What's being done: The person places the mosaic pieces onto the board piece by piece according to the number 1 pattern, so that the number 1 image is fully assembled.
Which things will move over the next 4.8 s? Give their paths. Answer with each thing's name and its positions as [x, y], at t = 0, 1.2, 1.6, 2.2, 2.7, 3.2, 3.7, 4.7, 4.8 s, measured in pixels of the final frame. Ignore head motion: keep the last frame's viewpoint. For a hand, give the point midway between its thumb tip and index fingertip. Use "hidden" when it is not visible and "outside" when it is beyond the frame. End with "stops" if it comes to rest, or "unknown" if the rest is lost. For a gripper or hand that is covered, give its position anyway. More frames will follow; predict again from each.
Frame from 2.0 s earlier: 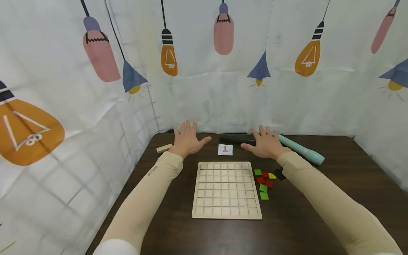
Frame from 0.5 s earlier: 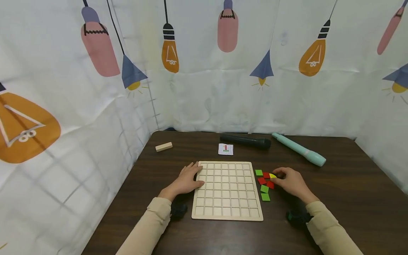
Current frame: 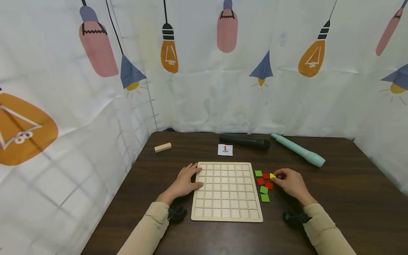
yellow mosaic piece: [272, 176] [274, 175] [276, 169] [251, 168] [230, 170] [221, 170] [218, 171] stops
right hand: [269, 179] [269, 177] [271, 170] [246, 171] [225, 172] [215, 173] [212, 173] stops

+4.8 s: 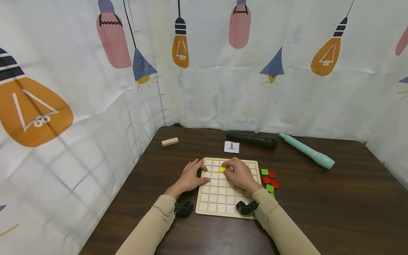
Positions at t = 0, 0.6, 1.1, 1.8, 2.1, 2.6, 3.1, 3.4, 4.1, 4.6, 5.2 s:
red square tile: [272, 174] [272, 174] [272, 174] [272, 174] [272, 174] [273, 173] [273, 173] [272, 168] [250, 172] [240, 172] [233, 169]
right hand: [217, 170] [222, 167] [244, 165] [272, 164] [267, 170] [267, 175] [268, 175] [267, 170] [244, 175] [234, 175] [226, 171]

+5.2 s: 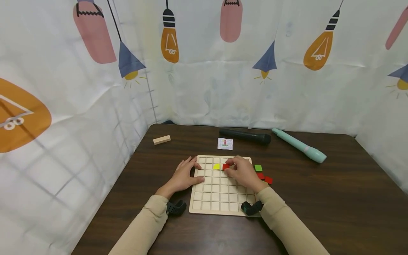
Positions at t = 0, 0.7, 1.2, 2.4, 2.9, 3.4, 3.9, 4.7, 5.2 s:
red square tile: [268, 181] [268, 181] [268, 181] [268, 181] [268, 181] [268, 181] [268, 179] [270, 178] [267, 168]
right hand: [219, 169] [217, 167] [218, 168] [239, 164] [257, 164] [270, 170] [265, 179] [266, 180] [262, 170]

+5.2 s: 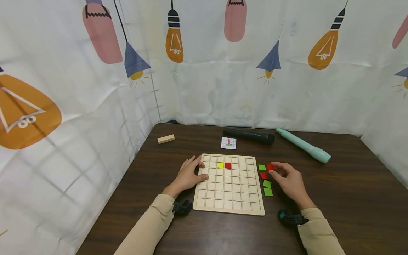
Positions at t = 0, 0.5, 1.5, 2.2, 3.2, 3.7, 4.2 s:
red square tile: [271, 167] [255, 171] [231, 173] stops
right hand: [266, 170] [250, 174] [226, 175] stops

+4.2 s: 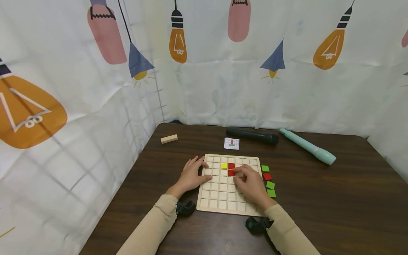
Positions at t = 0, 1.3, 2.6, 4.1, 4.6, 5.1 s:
red square tile: [268, 177] [267, 177] [268, 177] [276, 173] [269, 170] [253, 175]
right hand: [228, 176] [266, 173] [266, 178] [273, 175] [264, 172] [248, 176]

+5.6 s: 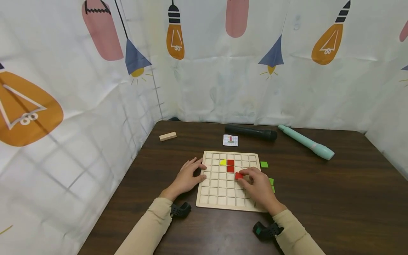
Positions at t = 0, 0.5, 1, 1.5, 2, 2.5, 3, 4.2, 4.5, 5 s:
red square tile: [239, 176] [234, 177] [233, 175] stops
right hand: [233, 178] [227, 179] [226, 177] [225, 177] [224, 178] [224, 177] [226, 176] [260, 165] stops

